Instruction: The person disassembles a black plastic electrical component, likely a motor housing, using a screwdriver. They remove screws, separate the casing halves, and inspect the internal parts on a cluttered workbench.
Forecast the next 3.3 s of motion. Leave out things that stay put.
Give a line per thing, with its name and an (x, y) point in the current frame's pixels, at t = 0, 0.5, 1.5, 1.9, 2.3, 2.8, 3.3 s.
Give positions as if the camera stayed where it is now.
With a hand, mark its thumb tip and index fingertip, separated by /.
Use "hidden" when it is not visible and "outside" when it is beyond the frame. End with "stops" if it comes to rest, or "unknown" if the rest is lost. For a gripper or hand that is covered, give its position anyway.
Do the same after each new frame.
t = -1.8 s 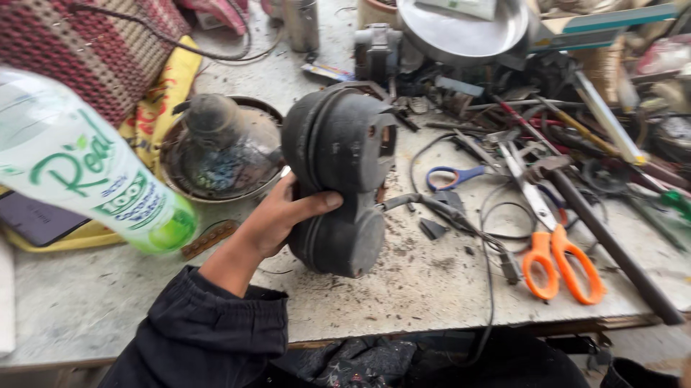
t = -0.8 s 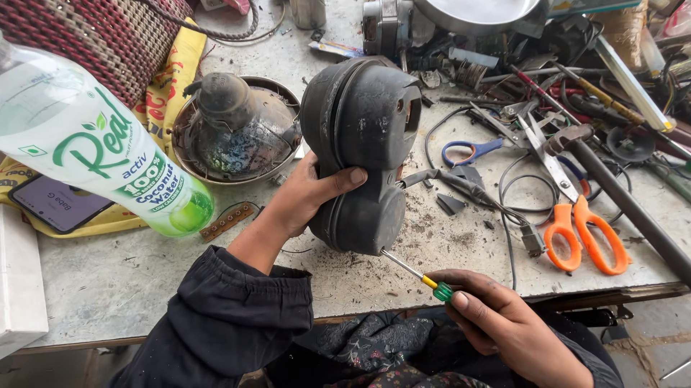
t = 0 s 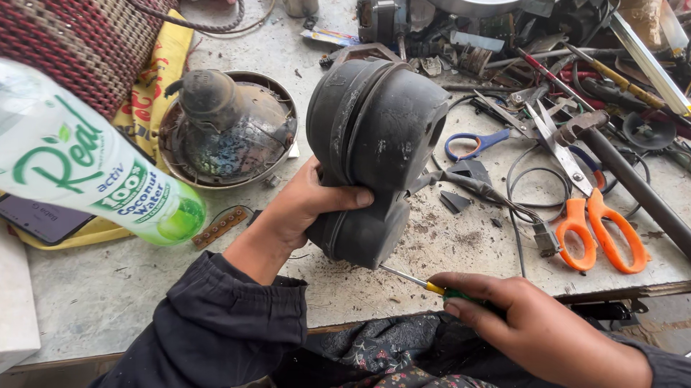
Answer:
black plastic twin-pod housing: (373, 167) (383, 179) (355, 150) (352, 146) (351, 146) (339, 137) (363, 135)
green screwdriver with yellow collar: (434, 288) (409, 254) (641, 153) stops
claw hammer with dark handle: (637, 185) (637, 185) (626, 155) outside (670, 296) (608, 369) (566, 257)
left hand: (363, 198)/(375, 163) (370, 178)/(393, 177) (348, 155)/(353, 130) (350, 154)/(347, 128) (351, 155)/(344, 123) (343, 146)/(332, 113) (381, 160)/(352, 107)
right hand: (453, 312)/(432, 281) (488, 279)/(462, 232) (634, 176)/(653, 176) (643, 275)/(648, 260) (646, 310)/(679, 281) (625, 315)/outside (539, 283)/(565, 225)

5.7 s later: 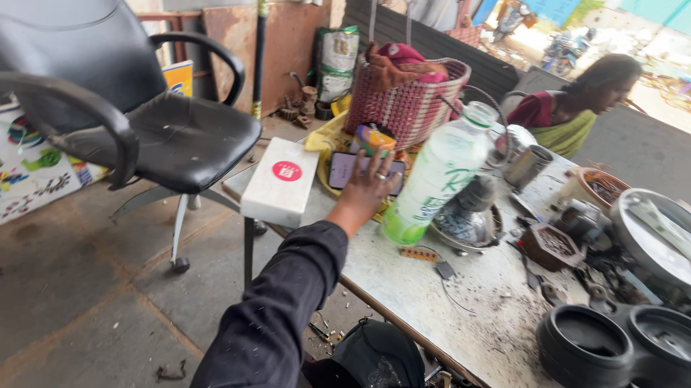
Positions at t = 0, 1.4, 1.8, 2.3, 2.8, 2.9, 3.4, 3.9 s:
black plastic twin-pod housing: (626, 347) (546, 311) (569, 345) (552, 373) (551, 378) (554, 374) (587, 356) (562, 345)
left hand: (388, 180)/(411, 160) (553, 326)/(560, 267) (560, 358)/(586, 286) outside/(650, 338) outside/(644, 349) outside/(655, 349) (679, 341)/(684, 330) outside/(676, 324)
right hand: (590, 366)/(618, 345) outside/(621, 374) outside outside/(669, 359) outside/(655, 381) outside/(660, 380) (585, 384)/(683, 359) (591, 386)/(667, 369)

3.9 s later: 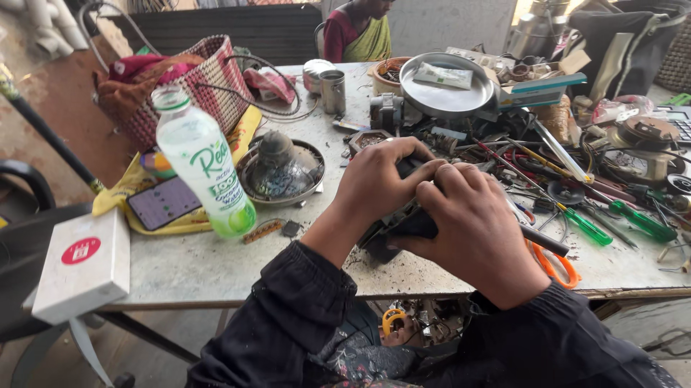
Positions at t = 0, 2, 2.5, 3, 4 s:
black plastic twin-pod housing: (402, 221) (362, 303) (367, 281) (369, 290) (320, 257)
left hand: (438, 165)/(427, 159) (343, 334)/(363, 318) (355, 309)/(375, 308) (394, 319)/(397, 324) (250, 279)/(259, 237)

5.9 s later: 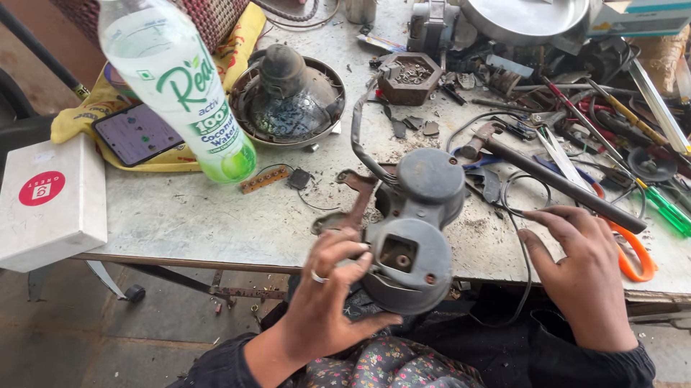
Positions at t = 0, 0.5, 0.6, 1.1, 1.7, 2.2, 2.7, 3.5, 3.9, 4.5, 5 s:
black plastic twin-pod housing: (416, 226) (421, 228) (420, 226) (426, 219) (468, 210) (448, 209) (449, 211) (442, 210) (442, 220) (444, 232) (445, 226)
green screwdriver with yellow collar: (641, 184) (641, 184) (641, 184) (641, 184) (641, 184) (641, 184) (641, 184) (664, 197) outside (561, 300) (539, 273)
claw hammer with dark handle: (556, 181) (543, 174) (549, 175) (608, 177) (629, 200) stops
orange-handled scissors: (588, 194) (588, 194) (588, 194) (588, 194) (594, 213) (630, 214) outside (548, 127) stops
left hand: (394, 319)/(370, 261) (387, 311)/(378, 238) (385, 309)/(373, 239) (400, 303)/(385, 244) (406, 279)/(415, 236) (437, 295)/(424, 248) (425, 215)/(440, 167) (419, 224)/(420, 176) (415, 243)/(416, 193) (418, 259)/(421, 212) (424, 250)/(424, 201)
right hand: (529, 235)/(536, 217) (569, 205)/(571, 188) (570, 204)/(578, 181) (627, 220)/(642, 202) (564, 255)/(596, 223) (650, 240)/(659, 217) outside outside outside outside outside/(664, 347)

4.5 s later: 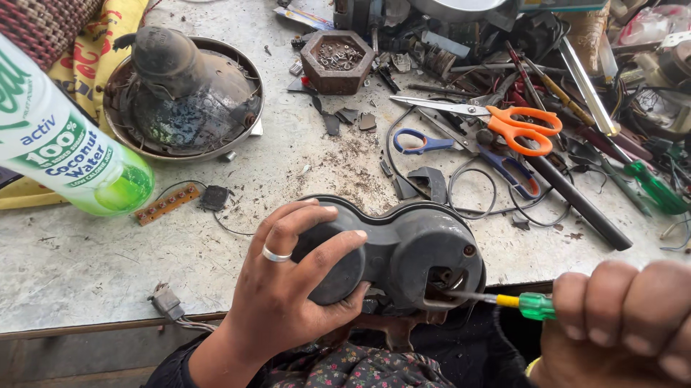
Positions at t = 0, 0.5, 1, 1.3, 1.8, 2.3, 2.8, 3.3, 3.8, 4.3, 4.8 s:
black plastic twin-pod housing: (387, 255) (387, 248) (384, 240) (390, 241) (388, 239) (380, 221) (368, 221) (339, 221) (395, 194) (322, 232) (312, 233)
green screwdriver with yellow collar: (507, 301) (488, 289) (475, 285) (502, 299) (493, 292) (462, 229) (481, 226) hidden hidden hidden hidden
left hand: (361, 285)/(359, 237) (366, 274)/(361, 223) (368, 268)/(361, 213) (368, 270)/(362, 215) (368, 270)/(361, 213) (360, 243)/(355, 188) (343, 236)/(341, 185) (326, 235)/(328, 185) (329, 236)/(322, 185) (320, 227)/(311, 171) (307, 221)/(298, 176)
right hand: outside/(663, 372) (649, 350)/(612, 367) (547, 332)/(595, 367) (575, 328)/(602, 362) (546, 328)/(602, 362) (617, 166)/(556, 235) (496, 151)/(475, 129) (477, 169)/(461, 160) (451, 246)/(405, 211) (468, 216)/(424, 202) (444, 172)/(440, 138)

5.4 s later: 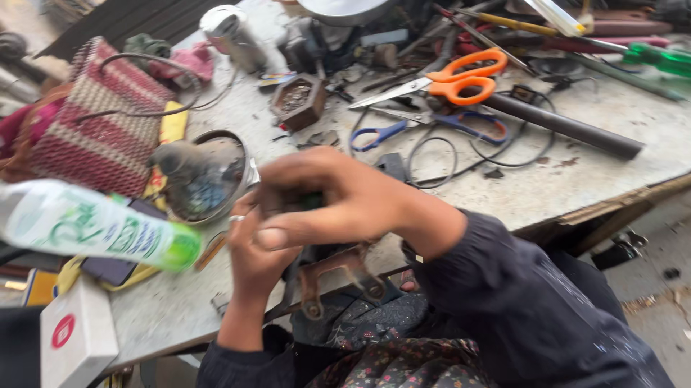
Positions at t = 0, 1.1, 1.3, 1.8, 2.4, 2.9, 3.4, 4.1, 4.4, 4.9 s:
black plastic twin-pod housing: (318, 246) (329, 219) (325, 215) (328, 217) (327, 231) (331, 236) (319, 232) (329, 242) stops
green screwdriver with yellow collar: (311, 202) (310, 224) (308, 223) (303, 222) (285, 224) (269, 225) (267, 226) (264, 226) (249, 232) (274, 222)
left hand: (302, 233)/(280, 199) (316, 219)/(299, 188) (318, 220)/(300, 189) (321, 219)/(303, 188) (342, 235)/(344, 212) (337, 224)/(332, 207) (335, 232)/(328, 215) (336, 224)/(325, 210) (337, 226)/(325, 213) (338, 223)/(324, 206)
right hand: (280, 238)/(286, 225) (319, 124)/(331, 168) (309, 124)/(320, 165) (293, 122)/(310, 164) (277, 183)/(294, 208) (241, 143)/(246, 147) (250, 203)/(277, 225) (237, 156)/(262, 171) (234, 171)/(269, 200) (255, 167)/(263, 167)

